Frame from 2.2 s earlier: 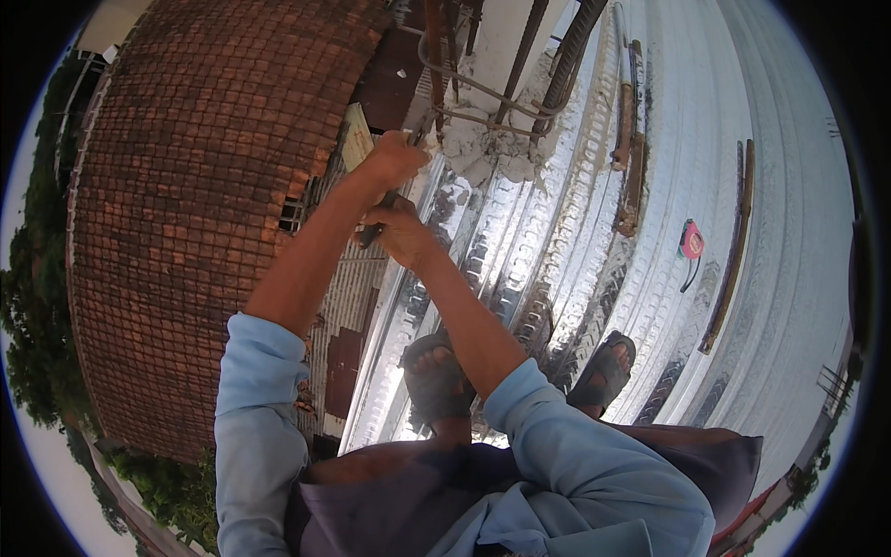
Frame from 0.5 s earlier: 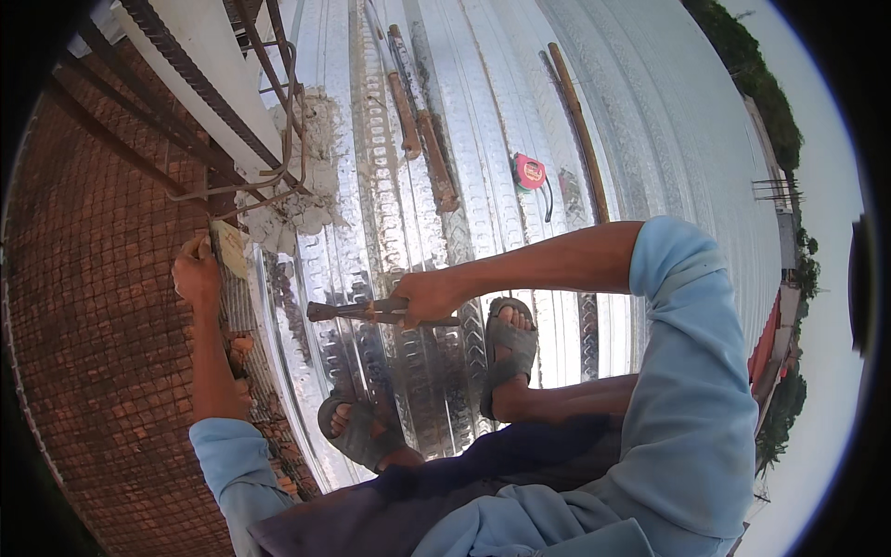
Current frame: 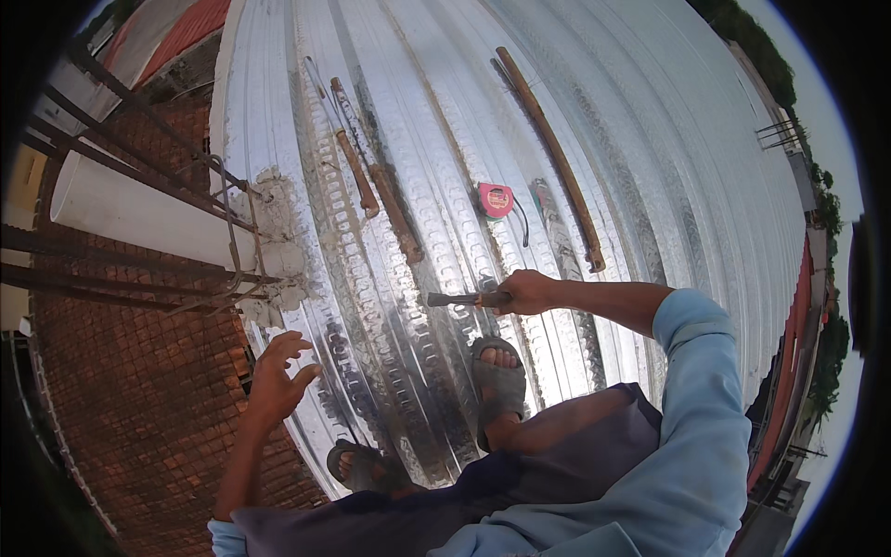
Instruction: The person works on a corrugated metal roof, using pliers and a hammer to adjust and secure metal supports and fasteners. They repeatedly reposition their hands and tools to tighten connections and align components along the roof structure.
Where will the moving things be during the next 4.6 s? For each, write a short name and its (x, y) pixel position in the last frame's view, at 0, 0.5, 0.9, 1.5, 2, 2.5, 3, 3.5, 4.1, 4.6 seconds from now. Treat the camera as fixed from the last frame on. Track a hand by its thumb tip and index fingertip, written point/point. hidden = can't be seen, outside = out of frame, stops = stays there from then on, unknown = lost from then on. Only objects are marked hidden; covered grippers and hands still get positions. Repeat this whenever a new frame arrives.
thin tie wire: hidden hidden hidden (451, 118) (387, 57) (384, 101) (402, 116) (383, 143) (342, 242) (353, 284)
left hand: (314, 375)/(304, 347) (272, 399)/(263, 363) (269, 422)/(252, 388) (283, 423)/(275, 390) (297, 249)/(265, 220) (325, 199)/(329, 211) (294, 230)/(302, 220) (284, 236)/(293, 239) (332, 250)/(342, 255) (345, 288)/(352, 299)
right hand: (497, 315)/(505, 303) (488, 155)/(490, 142) (498, 103)/(497, 98) (509, 9)/(504, 17) outside/(450, 2) (467, 3)/(449, 13) (494, 25)/(477, 30) (502, 55)/(489, 60) (380, 240)/(346, 175) (363, 297)/(358, 272)

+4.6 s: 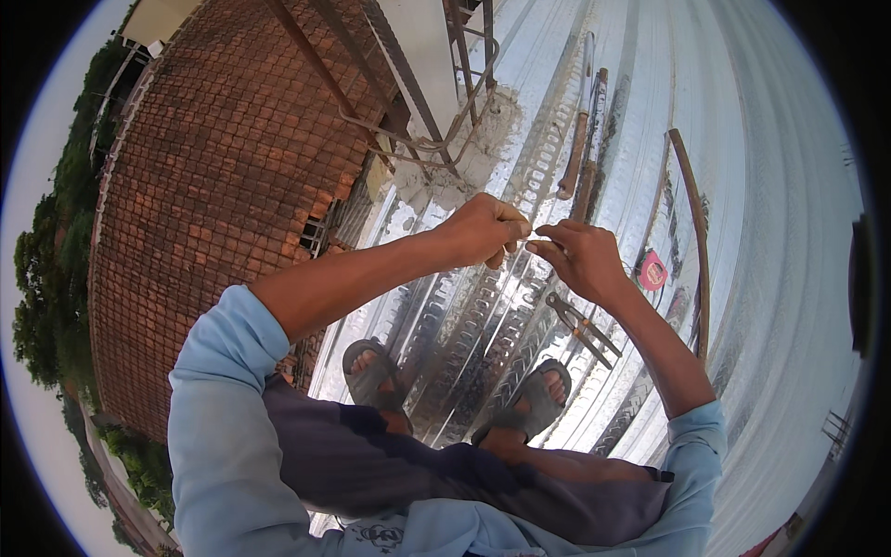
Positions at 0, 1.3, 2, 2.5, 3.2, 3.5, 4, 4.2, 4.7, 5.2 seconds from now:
thin tie wire: (532, 237) (567, 291) hidden hidden hidden hidden hidden hidden hidden hidden
left hand: (526, 234)/(519, 246) (561, 280)/(549, 297) unknown
right hand: (533, 254)/(540, 231) (581, 307)/(577, 312) unknown

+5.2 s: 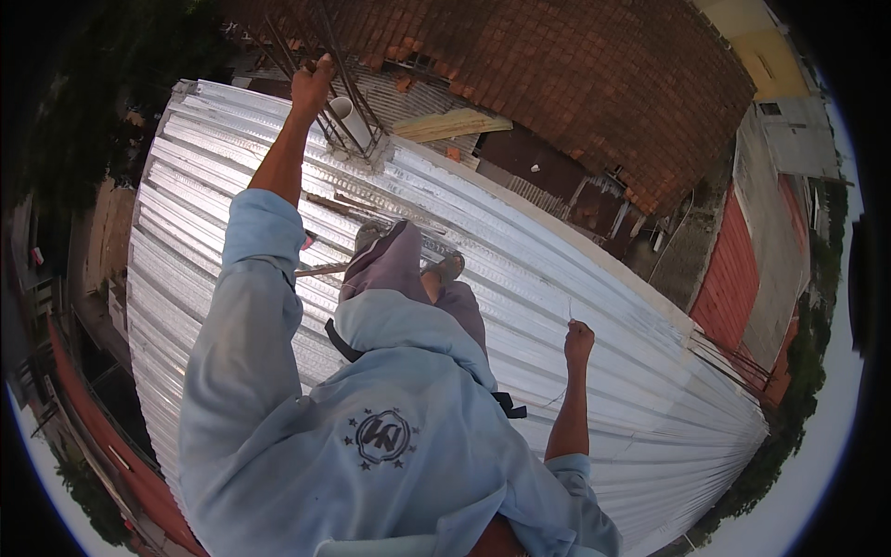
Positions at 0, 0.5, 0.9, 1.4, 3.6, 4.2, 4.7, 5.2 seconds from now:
thin tie wire: (571, 312) (514, 285) (514, 247) (503, 226) hidden hidden hidden hidden
left hand: (328, 57)/(329, 69) (332, 61)/(330, 75) (328, 62)/(326, 81) (317, 61)/(321, 87) (261, 176)/(255, 168) unknown
right hand: (571, 322)/(567, 326) (521, 290)/(521, 294) (518, 253)/(517, 259) (509, 227)/(508, 231) (355, 49)/(359, 50) (334, 58)/(334, 73) (342, 64)/(343, 80) (323, 68)/(323, 84)

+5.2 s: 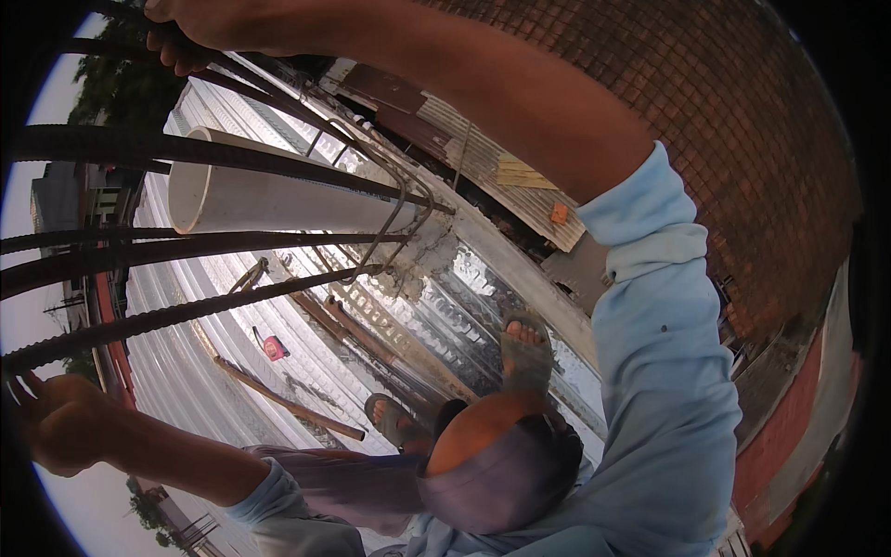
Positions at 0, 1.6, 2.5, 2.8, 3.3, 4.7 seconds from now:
thin tie wire: hidden (430, 177) (400, 156) (398, 147) (396, 138) (405, 137)
right hand: outside/(156, 48) (427, 176)/(427, 181) (396, 163)/(395, 173) (397, 150)/(396, 158) (399, 136)/(399, 143) (408, 125)/(415, 125)

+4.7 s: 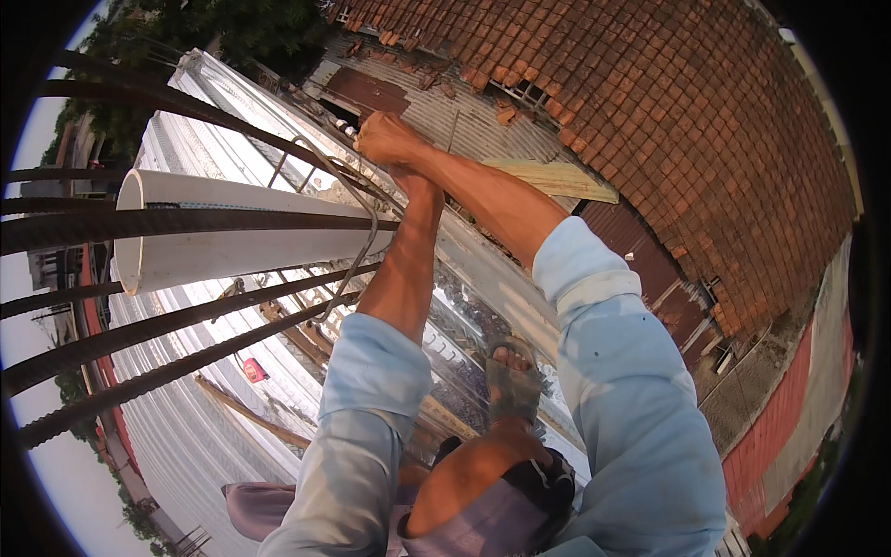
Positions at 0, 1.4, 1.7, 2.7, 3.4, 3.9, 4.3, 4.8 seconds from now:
thin tie wire: (358, 157) (341, 163) (368, 153) (348, 177) (343, 171) (325, 168) (324, 166) (327, 159)
left hand: (417, 141)/(408, 135) (424, 185)/(431, 180) (418, 176)/(424, 175) (403, 165)/(413, 154) (389, 167)/(398, 154) (392, 165)/(407, 147) (410, 157)/(414, 144) (418, 135)/(413, 137)
right hand: (360, 143)/(368, 142) (338, 142)/(346, 148) (361, 131)/(369, 142) (372, 193)/(368, 185) (351, 191)/(349, 172) (342, 193)/(331, 173) (341, 189)/(337, 182) (351, 163)/(347, 163)

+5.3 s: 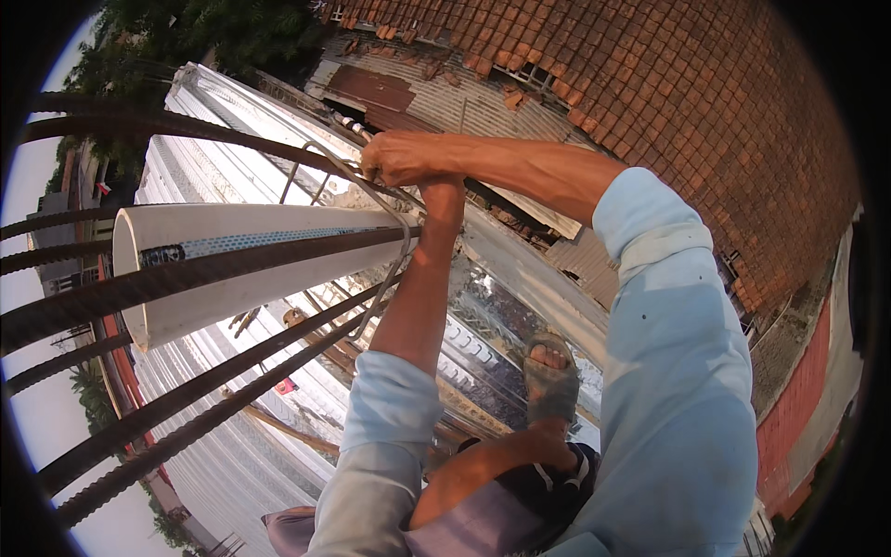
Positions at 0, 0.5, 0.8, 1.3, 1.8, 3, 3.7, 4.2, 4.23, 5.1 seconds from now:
thin tie wire: (363, 173) (360, 166) (366, 155) (371, 158) (366, 157) (398, 173) (446, 163) (469, 167) (463, 166) (474, 158)
left hand: (449, 149)/(441, 135) (453, 159)/(450, 153) (429, 288)/(427, 267) (369, 270)/(364, 254) (370, 331)/(371, 322) (361, 350)/(365, 336) (322, 362)/(327, 351) (388, 359)/(375, 357) (386, 361)/(370, 359) (367, 343)/(379, 346)
right hand: (383, 159)/(378, 149) (388, 176)/(386, 176) (389, 167)/(391, 165) (380, 173)/(398, 169) (390, 164)/(385, 168) (405, 177)/(410, 175) (453, 172)/(445, 140) (451, 170)/(447, 134) (450, 171)/(445, 136) (461, 156)/(474, 112)

